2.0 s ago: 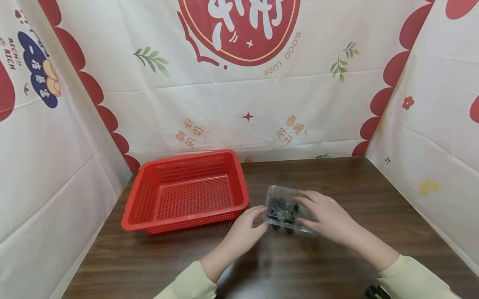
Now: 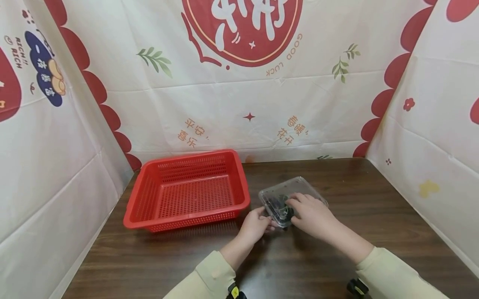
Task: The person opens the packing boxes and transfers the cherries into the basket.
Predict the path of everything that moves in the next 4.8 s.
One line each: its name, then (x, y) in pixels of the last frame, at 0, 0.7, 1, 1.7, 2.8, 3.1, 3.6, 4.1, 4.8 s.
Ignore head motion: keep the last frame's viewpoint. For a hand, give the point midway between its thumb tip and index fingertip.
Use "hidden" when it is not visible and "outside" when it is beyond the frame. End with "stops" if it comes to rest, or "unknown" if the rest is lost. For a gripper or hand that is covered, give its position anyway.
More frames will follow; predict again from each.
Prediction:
bunch of dark cherries: (281, 208) (280, 207) (281, 207) (280, 212) (283, 211) (284, 212) (286, 215) (287, 214) (290, 217)
left hand: (275, 212) (280, 217) (279, 216) (273, 209) (280, 214) (280, 216) (277, 213) (273, 208) (267, 203)
right hand: (297, 209) (290, 209) (291, 211) (295, 216) (289, 214) (288, 215) (290, 216) (292, 214) (296, 218)

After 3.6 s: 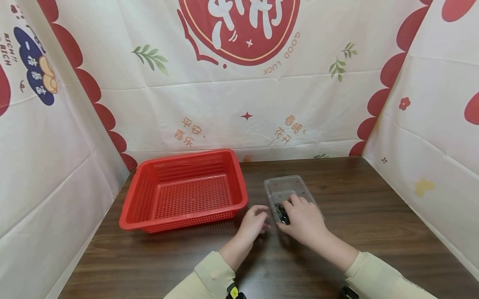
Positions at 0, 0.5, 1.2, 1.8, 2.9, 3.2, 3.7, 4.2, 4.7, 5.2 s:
clear plastic clamshell box: (290, 202) (292, 200) (288, 203) (288, 203) (290, 201) (293, 201) (296, 201) stops
bunch of dark cherries: (284, 214) (285, 214) (288, 216) (291, 213) (292, 212) (290, 213) (301, 207) (311, 201) stops
left hand: (275, 213) (271, 207) (265, 202) (265, 202) (268, 205) (271, 206) (274, 210) (277, 213) (277, 210) (282, 210)
right hand: (288, 215) (290, 213) (294, 217) (299, 218) (296, 211) (289, 209) (285, 208) stops

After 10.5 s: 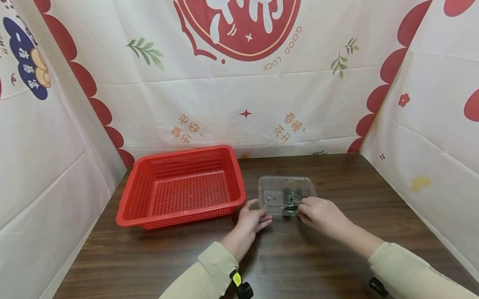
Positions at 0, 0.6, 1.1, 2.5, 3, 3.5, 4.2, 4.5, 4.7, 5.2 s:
clear plastic clamshell box: (287, 197) (288, 197) (288, 196) (285, 194) (283, 191) (282, 191) stops
left hand: (270, 205) (271, 204) (270, 203) (273, 204) (286, 206) (300, 213) (306, 211) (305, 210) stops
right hand: (309, 213) (322, 212) (328, 211) (322, 212) (318, 210) (316, 210) (310, 209) (308, 210) stops

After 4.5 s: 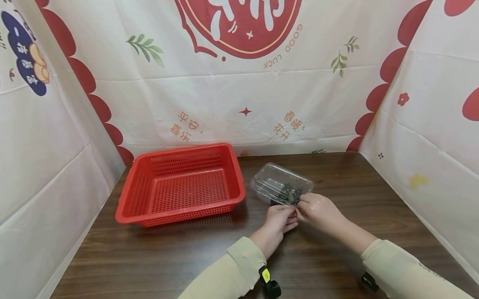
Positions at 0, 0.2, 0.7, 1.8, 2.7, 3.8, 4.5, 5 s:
left hand: (304, 208) (303, 208) (302, 209) (300, 205) (302, 205) (284, 202) (275, 199) (275, 201)
right hand: (307, 208) (305, 209) (305, 209) (304, 204) (308, 206) (317, 193) (321, 185) (321, 169)

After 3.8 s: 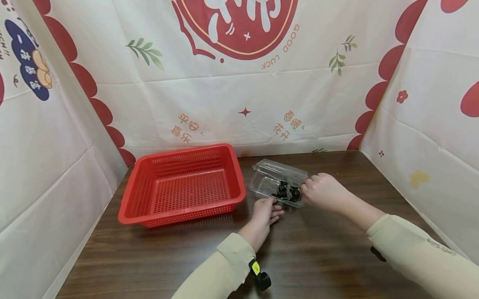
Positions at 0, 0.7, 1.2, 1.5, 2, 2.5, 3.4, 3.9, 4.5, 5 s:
clear plastic clamshell box: (279, 184) (281, 186) (280, 183) (280, 181) (281, 177) (281, 174) stops
left hand: (284, 201) (275, 198) (275, 200) (276, 200) (277, 200) (276, 199) (275, 200) (281, 209) (275, 211) (247, 196)
right hand: (316, 192) (320, 184) (320, 168) (319, 161) (317, 154) (313, 152) (301, 169) (295, 182) (295, 186) (296, 190)

